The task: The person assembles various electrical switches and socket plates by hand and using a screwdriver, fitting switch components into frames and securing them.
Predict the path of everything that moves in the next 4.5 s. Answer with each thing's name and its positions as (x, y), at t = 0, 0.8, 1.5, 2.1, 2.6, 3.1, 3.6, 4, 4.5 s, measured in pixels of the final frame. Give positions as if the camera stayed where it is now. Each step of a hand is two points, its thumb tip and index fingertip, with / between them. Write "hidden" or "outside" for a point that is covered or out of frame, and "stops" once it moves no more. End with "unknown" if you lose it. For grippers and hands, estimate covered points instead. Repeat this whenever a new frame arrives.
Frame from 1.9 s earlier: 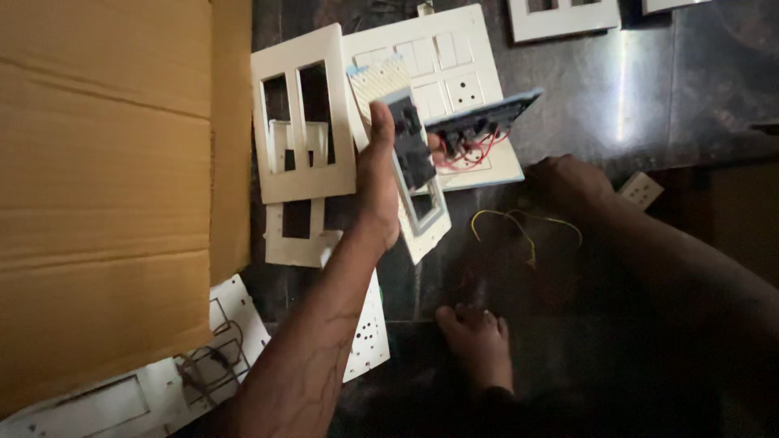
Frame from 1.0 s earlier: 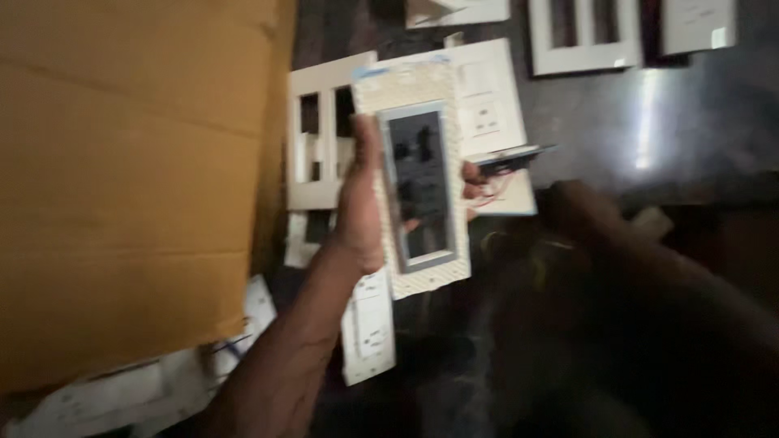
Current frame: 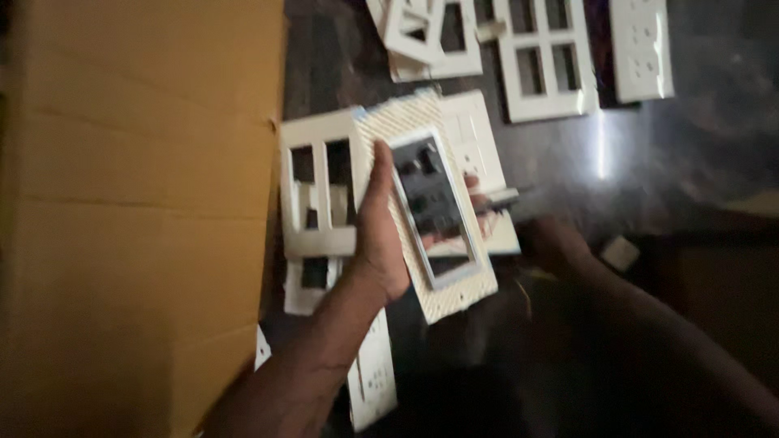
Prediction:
long white switch plate with textured back: (427, 204) (393, 245) (367, 247) (359, 248) (347, 235) (353, 236) (448, 218) (471, 218) (467, 211)
yellow screwdriver: hidden (455, 243) (427, 276) (384, 305) (383, 274) (390, 268) (481, 256) (504, 268) (498, 261)
white and black switch module: (438, 223) (398, 264) hidden hidden hidden hidden hidden hidden hidden
white and black switch module: (431, 200) (397, 244) hidden hidden hidden hidden hidden hidden hidden
left hand: (371, 142)/(449, 150) (352, 185)/(421, 204) (360, 206)/(383, 218) (314, 237)/(332, 203) (319, 220)/(330, 218) (334, 228)/(346, 218) (439, 207)/(423, 190) (445, 205)/(454, 185) (441, 198)/(448, 182)
right hand: (516, 241)/(515, 232) (455, 261)/(448, 226) (437, 298)/(438, 272) (376, 310)/(388, 291) (379, 279)/(393, 269) (383, 283)/(398, 270) (485, 272)/(500, 262) (493, 272)/(507, 270) (488, 266)/(503, 259)

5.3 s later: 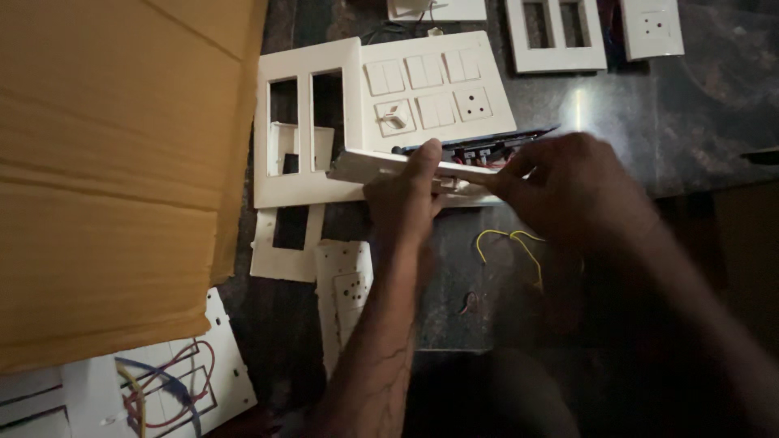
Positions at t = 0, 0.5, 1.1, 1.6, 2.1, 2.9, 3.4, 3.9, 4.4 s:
long white switch plate with textured back: (432, 174) (426, 171) (434, 176) (440, 189) (442, 183) (459, 184) (443, 177) (456, 182) (459, 178)
yellow screwdriver: (502, 180) (468, 197) (477, 203) (496, 199) (479, 222) (476, 210) (488, 206) (479, 211) (473, 205)
left hand: (434, 141)/(431, 159) (401, 137)/(408, 140) (406, 146)/(418, 162) (442, 165)/(450, 177) (417, 153)/(416, 153) (435, 159)/(457, 176) (446, 161)/(457, 173) (436, 156)/(436, 163) (437, 147)/(457, 161)
right hand: (497, 177)/(508, 186) (463, 202)/(473, 189) (471, 216)/(486, 205) (511, 232)/(501, 225) (468, 229)/(480, 212) (472, 227)/(489, 216) (495, 216)/(504, 225) (478, 230)/(493, 215) (468, 238)/(477, 209)

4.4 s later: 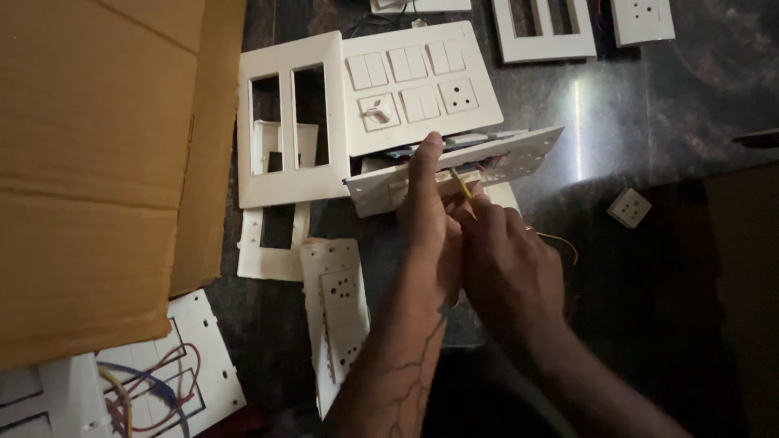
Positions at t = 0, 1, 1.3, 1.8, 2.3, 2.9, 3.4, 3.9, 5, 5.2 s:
long white switch plate with textured back: (454, 169) (455, 160) (451, 174) (459, 175) (426, 111) outside outside outside (376, 242) (362, 247)
yellow screwdriver: (469, 197) (480, 191) (484, 186) (503, 214) hidden hidden hidden hidden (441, 280) (432, 298)
left hand: (429, 137)/(453, 152) (439, 122)/(456, 151) (447, 141)/(453, 161) (436, 149)/(445, 144) (419, 73)/(426, 80) outside outside outside (360, 218)/(354, 199) (344, 219)/(344, 205)
right hand: (464, 232)/(473, 201) (470, 200)/(491, 206) (486, 191)/(499, 197) (503, 241)/(522, 224) (550, 328)/(560, 339) (552, 292)/(557, 302) (554, 280)/(556, 287) (563, 263)/(561, 267) (461, 321)/(451, 292) (422, 312)/(434, 293)

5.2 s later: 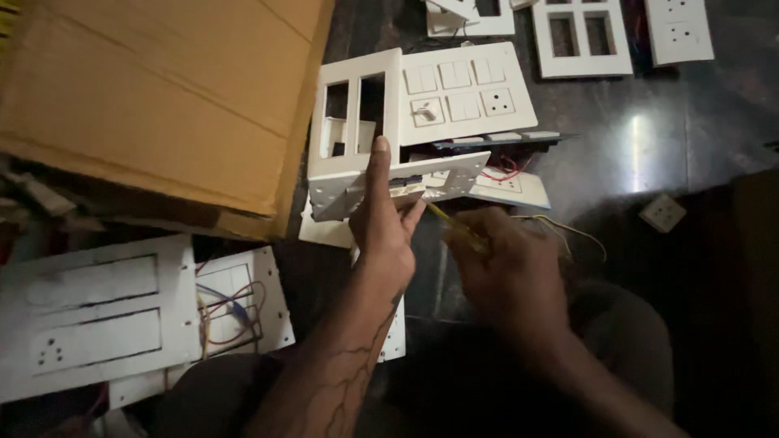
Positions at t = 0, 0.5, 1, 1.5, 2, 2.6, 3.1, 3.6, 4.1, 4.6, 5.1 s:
long white switch plate with textured back: (399, 186) (394, 191) (397, 195) (411, 192) (414, 196) (400, 196) (402, 189) (425, 187) (405, 173) (407, 192) (415, 173)
yellow screwdriver: (460, 227) (437, 214) (430, 213) (430, 214) (469, 216) hidden hidden (630, 182) (620, 205) (649, 151) (448, 197)
square white socket module: (662, 213) (662, 213) (662, 213) (662, 213) (662, 213) (662, 213) (662, 213) (662, 202) (662, 192) (671, 147) (660, 145)
white and black switch module: hidden hidden hidden hidden hidden (407, 193) (428, 185) (603, 194) (615, 186) (628, 178) (641, 170)
white and black switch module: hidden hidden hidden hidden hidden (387, 186) (390, 176) (420, 180) (405, 168) (406, 186) (399, 187)
left hand: (382, 149)/(386, 153) (374, 154)/(390, 166) (380, 165)/(385, 176) (398, 169)/(403, 169) (406, 188)/(414, 169) (362, 165)/(396, 150) (362, 158)/(394, 134) (405, 157)/(437, 139) (387, 148)/(411, 135) (362, 156)/(401, 150) (372, 146)/(410, 143)
right hand: (449, 238)/(462, 224) (439, 228)/(446, 210) (437, 233)/(439, 211) (429, 256)/(428, 228) (471, 234)/(480, 229) (482, 225)/(479, 241) (422, 219)/(433, 195) (614, 191)/(605, 207) (610, 218)/(644, 193) (622, 163)/(643, 149) (435, 226)/(442, 194)

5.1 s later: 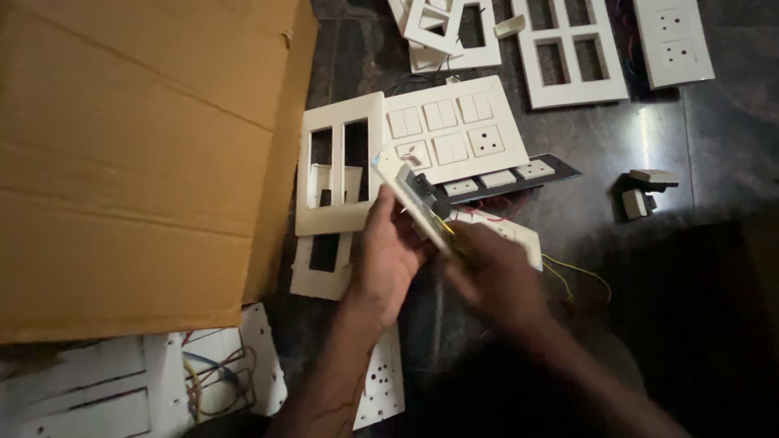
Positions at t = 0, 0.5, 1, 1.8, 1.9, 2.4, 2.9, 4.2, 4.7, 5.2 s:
long white switch plate with textured back: (420, 213) (394, 227) (388, 222) (387, 229) (387, 234) (409, 220) (379, 213) (410, 219) (407, 224) (395, 237)
yellow screwdriver: (453, 235) (457, 201) (426, 221) (451, 227) (467, 226) (445, 233) (654, 175) (427, 224) (418, 221) (443, 220)
white and black switch module: (411, 226) (398, 231) (397, 228) (393, 238) (397, 241) (529, 204) (633, 175) (664, 191) stops
left hand: (377, 191)/(413, 182) (362, 196)/(374, 183) (367, 193)/(354, 185) (363, 198)/(357, 187) (361, 203)/(350, 193) (388, 220)/(381, 205) (327, 194)/(340, 174) (319, 207)/(360, 182) (367, 212)/(383, 207) (377, 200)/(359, 214)
right hand: (442, 264)/(447, 231) (464, 218)/(462, 194) (433, 240)/(439, 227) (461, 236)/(455, 236) (442, 256)/(443, 236) (424, 227)/(443, 226) (623, 177)/(626, 170) (426, 236)/(436, 219) (416, 247)/(432, 229) (442, 211)/(463, 233)

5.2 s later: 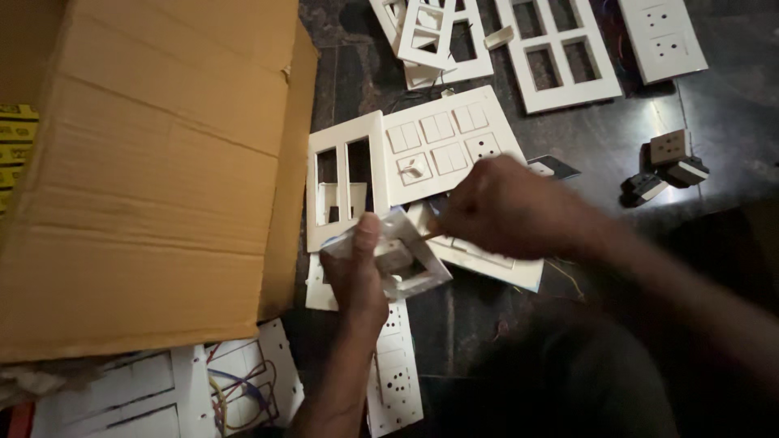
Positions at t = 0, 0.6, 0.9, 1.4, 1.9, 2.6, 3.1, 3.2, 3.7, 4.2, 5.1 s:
long white switch plate with textured back: (389, 253) (404, 238) (402, 240) (400, 243) (424, 226) (430, 236) (426, 225) (430, 229) (416, 214) (411, 199) (448, 233)
yellow screwdriver: (431, 234) (434, 246) (427, 253) (410, 281) (451, 270) (437, 256) (416, 266) (417, 269) (408, 264) (405, 266) (449, 278)
left hand: (369, 219)/(354, 234) (338, 221)/(373, 209) (342, 215)/(370, 213) (347, 212)/(383, 215) (335, 220)/(370, 194) (403, 229)/(413, 213) (388, 215)/(410, 227) (391, 216)/(410, 224) (388, 211)/(396, 213) (354, 207)/(385, 201) (414, 221)/(408, 220)
right hand: (428, 225)/(451, 245) (401, 268)/(423, 219) (395, 278)/(419, 233) (393, 279)/(407, 237) (440, 285)/(447, 259) (429, 272)/(430, 259) (430, 283)/(428, 280) (429, 278)/(438, 283) (423, 292)/(417, 277) (418, 286)/(415, 267) (449, 283)/(448, 278)

